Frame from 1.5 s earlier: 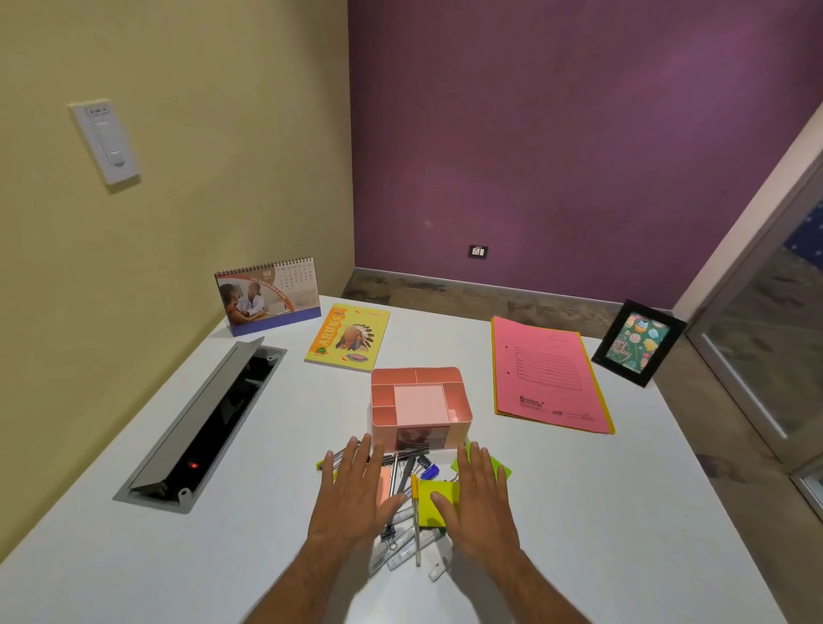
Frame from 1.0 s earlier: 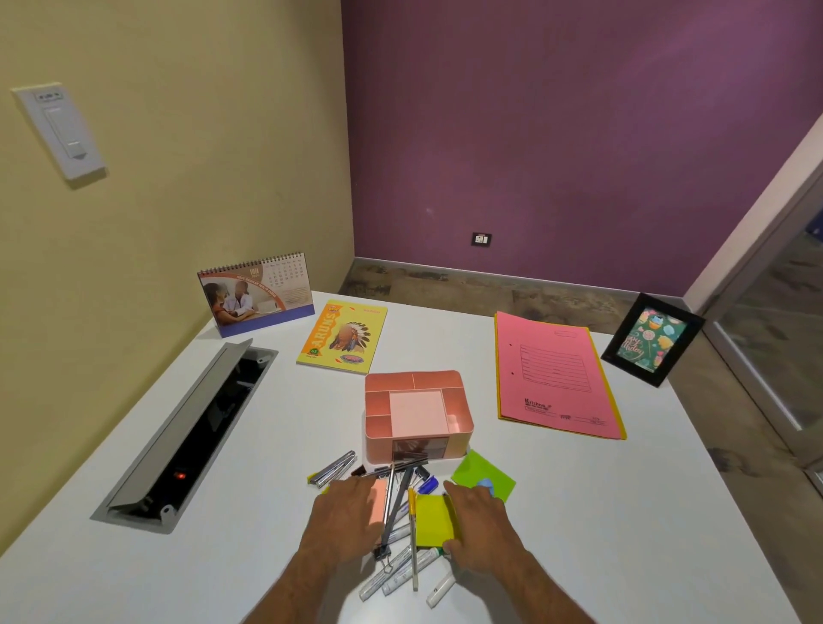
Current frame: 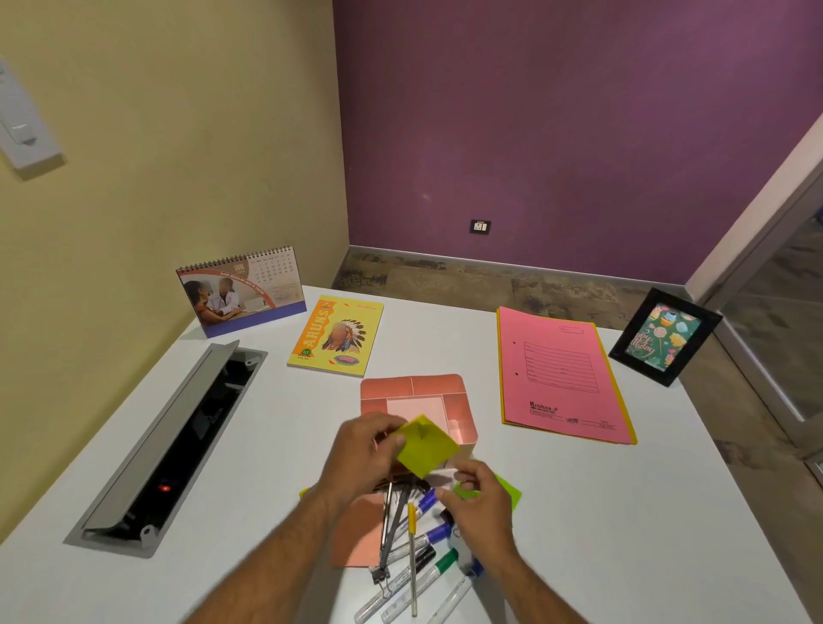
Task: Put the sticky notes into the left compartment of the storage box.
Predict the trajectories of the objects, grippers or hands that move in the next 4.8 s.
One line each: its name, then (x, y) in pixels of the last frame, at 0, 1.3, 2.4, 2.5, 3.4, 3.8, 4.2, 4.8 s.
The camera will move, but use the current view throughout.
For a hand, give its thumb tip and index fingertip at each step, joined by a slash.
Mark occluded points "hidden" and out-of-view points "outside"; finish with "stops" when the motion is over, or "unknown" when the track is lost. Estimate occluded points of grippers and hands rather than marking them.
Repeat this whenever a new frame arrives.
yellow sticky note pad: (426, 446) (382, 386) (384, 383) (384, 383) (384, 383) hidden hidden hidden
orange sticky note pad: (359, 531) (359, 531) (385, 374) (379, 360) (377, 376) stops
green sticky note pad: (502, 491) (502, 491) (502, 491) (502, 491) (493, 483) (527, 428) (466, 390) (401, 362)
left hand: (399, 435)/(406, 424) (377, 405)/(381, 387) (375, 376)/(374, 370) (366, 363)/(371, 353) (375, 390)/(376, 379) (416, 388)/(413, 376) (446, 380)/(448, 371) (391, 363)/(388, 359)
right hand: (432, 498)/(444, 474) (376, 563)/(384, 538) (469, 423)/(470, 410) (487, 445)/(491, 432) (514, 500)/(516, 499) (540, 446)/(540, 438) (479, 408)/(480, 400) (444, 509)/(438, 494)

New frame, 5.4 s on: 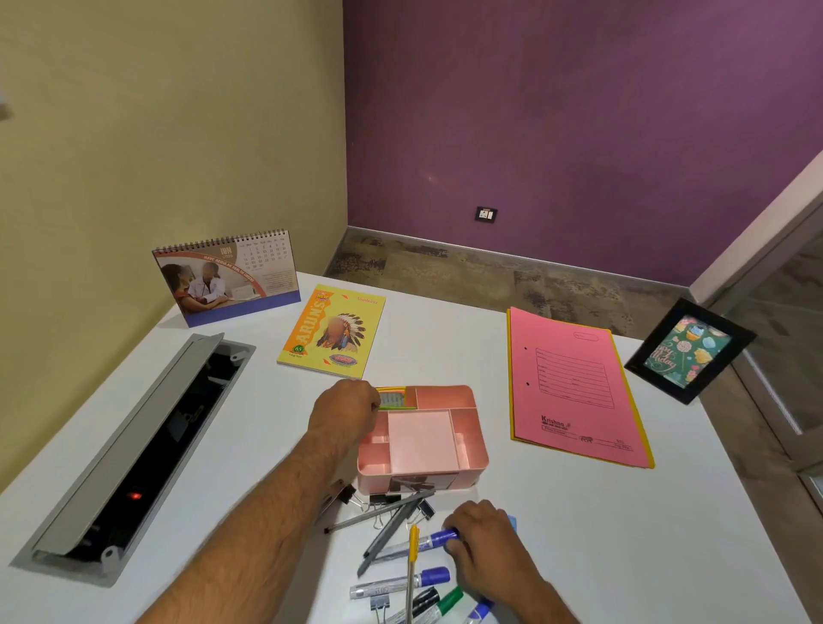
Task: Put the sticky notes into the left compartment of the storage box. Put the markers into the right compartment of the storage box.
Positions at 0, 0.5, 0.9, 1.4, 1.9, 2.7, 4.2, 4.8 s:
green sticky note pad: (390, 400) (389, 421) stops
blue-capped marker: (415, 547) (483, 477) (498, 444) (484, 467) (486, 517) stops
blue-capped marker: (400, 583) (400, 583) (400, 583) (424, 587) (464, 536) (526, 464) (479, 512) (479, 512)
black-capped marker: (411, 609) (411, 609) (411, 609) (411, 609) (411, 609) (422, 600) (464, 502) (500, 433)
left hand: (370, 405)/(374, 405) (426, 431)/(426, 422) (441, 552)/(434, 542) (418, 580)/(412, 561) (470, 514)/(459, 507) (419, 610)/(411, 587) (468, 534)/(452, 514) (432, 620)/(425, 599)
right hand: (450, 534)/(444, 524) (507, 464)/(511, 450) (499, 439)/(505, 424) (473, 458)/(477, 443) (478, 474)/(486, 461) (525, 433)/(541, 425) (471, 488)/(474, 472) (498, 435)/(506, 426)

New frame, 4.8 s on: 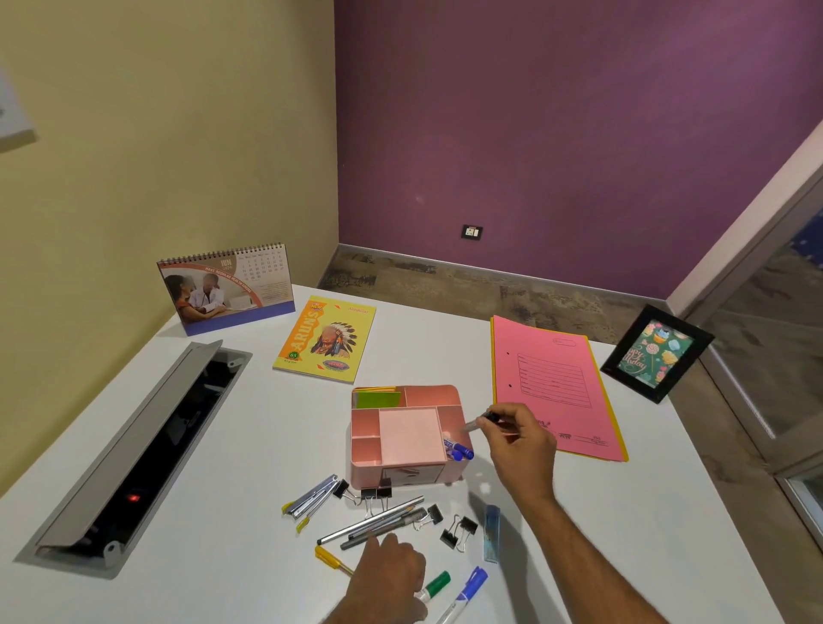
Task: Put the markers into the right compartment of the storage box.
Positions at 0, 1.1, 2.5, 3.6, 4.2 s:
black-capped marker: (481, 422) (462, 444) hidden hidden hidden
green-capped marker: (427, 593) (458, 497) (461, 454) hidden (462, 460)
blue-capped white marker: (463, 597) (463, 597) (449, 553) (455, 480) (488, 463)
silver pen: (370, 520) (370, 520) (370, 520) (370, 520) (386, 512)
left hand: (421, 601)/(415, 583) (465, 507)/(460, 502) (441, 574)/(429, 566) (455, 509)/(445, 497) (401, 524)/(386, 518)
right hand: (479, 425)/(486, 415) (458, 481)/(456, 466) (461, 442)/(461, 434) (462, 458)/(463, 438) (497, 454)/(498, 436)

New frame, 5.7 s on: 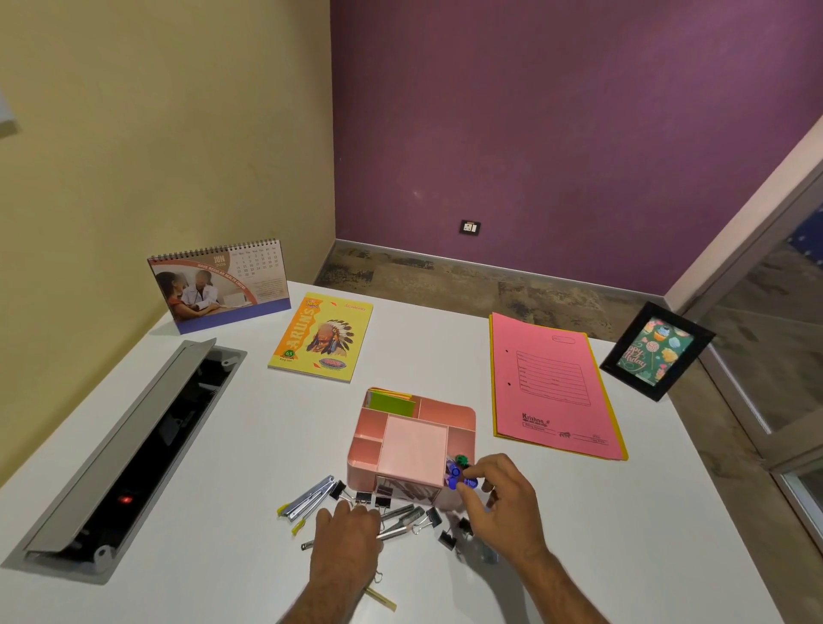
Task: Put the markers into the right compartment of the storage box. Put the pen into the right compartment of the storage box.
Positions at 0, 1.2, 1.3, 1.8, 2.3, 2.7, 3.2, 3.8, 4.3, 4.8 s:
silver pen: (382, 518) (478, 409) (476, 409) hidden hidden hidden hidden hidden (476, 422) (476, 422)
slim gray pen: (386, 519) (386, 519) (386, 519) (384, 516) (418, 479) (420, 459) (474, 389) (470, 418) (470, 424) hidden
dark gray pen: (400, 522) (400, 522) (400, 522) (400, 522) (400, 522) (400, 522) (400, 522) (392, 525) (412, 498) (433, 439)
left hand: (380, 528)/(376, 520) (375, 521)/(373, 516) (362, 546)/(359, 536) (344, 548)/(347, 542) (391, 501)/(400, 500) (402, 480)/(411, 477) (385, 526)/(373, 517) (369, 534)/(370, 525) (386, 528)/(395, 517) (419, 460)/(423, 452)
right hand: (458, 491)/(463, 480) (490, 406)/(493, 399) (485, 405)/(486, 399) (474, 428)/(465, 408) (464, 420)/(460, 414) (434, 432)/(435, 431) (518, 368)/(518, 364) (482, 409)/(483, 399) (491, 409)/(496, 394) (445, 425)/(447, 403)

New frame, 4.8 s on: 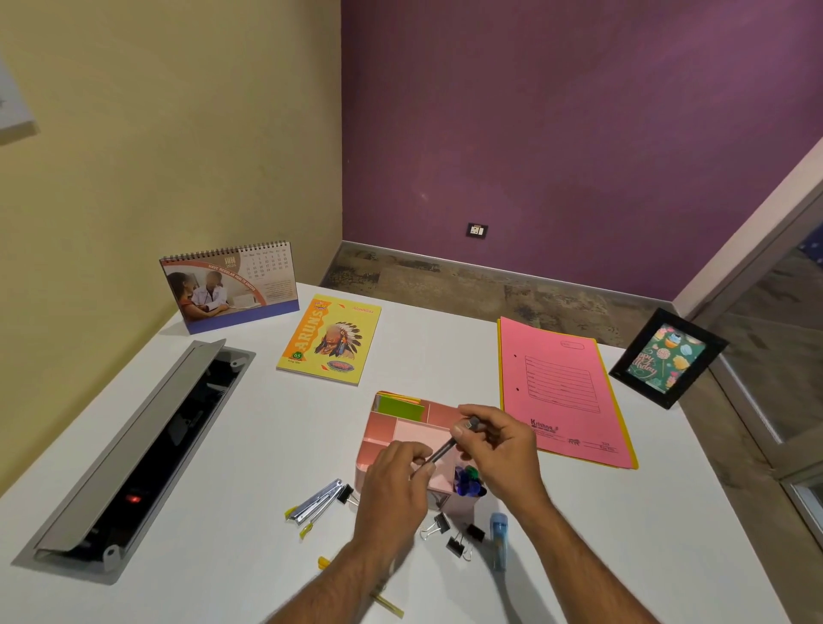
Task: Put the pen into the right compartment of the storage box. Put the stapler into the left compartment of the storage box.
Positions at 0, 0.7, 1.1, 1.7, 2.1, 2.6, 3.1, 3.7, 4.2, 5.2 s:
dark gray pen: (446, 446) (475, 423) (476, 429) stops
yellow-capped pen: (373, 594) (361, 587) (365, 584) (400, 551) (425, 498) (466, 402) (478, 421) stops
silver and yellow stapler: (315, 504) (315, 504) (315, 504) (315, 504) (315, 504) (315, 504) (314, 501) (318, 448) (344, 424) (367, 431)
left hand: (429, 466)/(433, 457) (352, 593)/(350, 553) (338, 574)/(341, 567) (388, 549)/(393, 530) (420, 472)/(404, 431) (323, 480)/(309, 464) (311, 532)/(302, 515) (333, 469)/(329, 473) (363, 423)/(383, 433) (320, 543)/(306, 486)
right hand: (455, 431)/(458, 409) (480, 420)/(485, 414) (484, 429)/(479, 417) (448, 455)/(442, 437) (417, 488)/(408, 443) (477, 393)/(481, 369) (471, 413)/(473, 405) (407, 437)/(410, 419) (364, 447)/(366, 418) (382, 437)/(379, 439)

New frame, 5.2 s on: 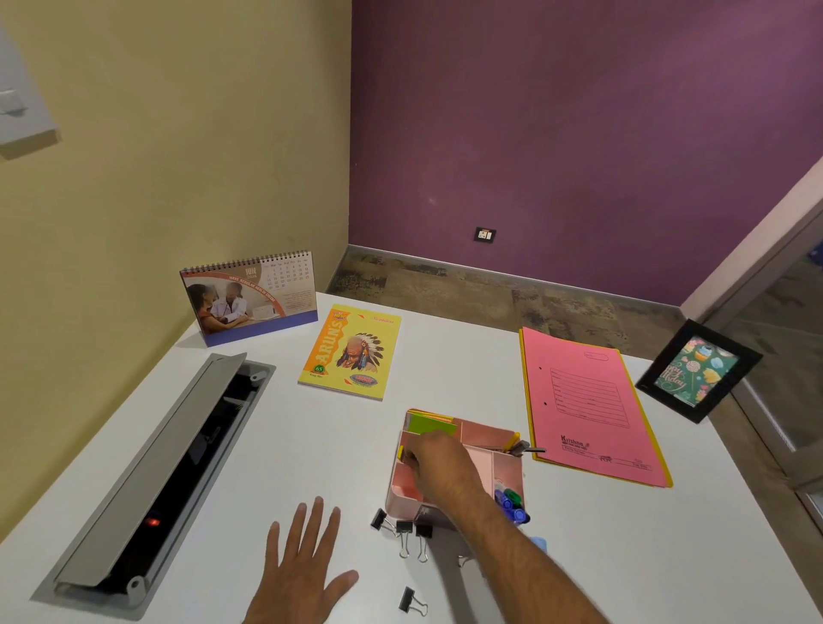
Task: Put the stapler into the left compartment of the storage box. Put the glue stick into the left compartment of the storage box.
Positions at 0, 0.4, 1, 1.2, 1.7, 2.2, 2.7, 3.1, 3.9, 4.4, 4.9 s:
light blue glue stick: (539, 547) (539, 547) (539, 547) (544, 565) (552, 485) (447, 450) (410, 459) (413, 478) (415, 483) stops
left hand: (353, 572)/(335, 509) (353, 570)/(336, 506) (350, 569)/(334, 512) (351, 569)/(333, 517) (373, 511)/(360, 483) (453, 446)/(448, 424) (417, 463)/(413, 441) (419, 477)/(416, 456) (426, 491)/(415, 488) (424, 485)/(413, 486) (424, 484)/(412, 485)
right hand: (417, 459)/(413, 460) (425, 458)/(417, 463) (540, 542)/(556, 546) (526, 570)/(543, 574) (531, 491)/(547, 480) (443, 473)/(457, 446) outside/(433, 582) (451, 623)/(457, 587) (452, 517)/(445, 529) (451, 505)/(430, 516) (446, 505)/(426, 511)

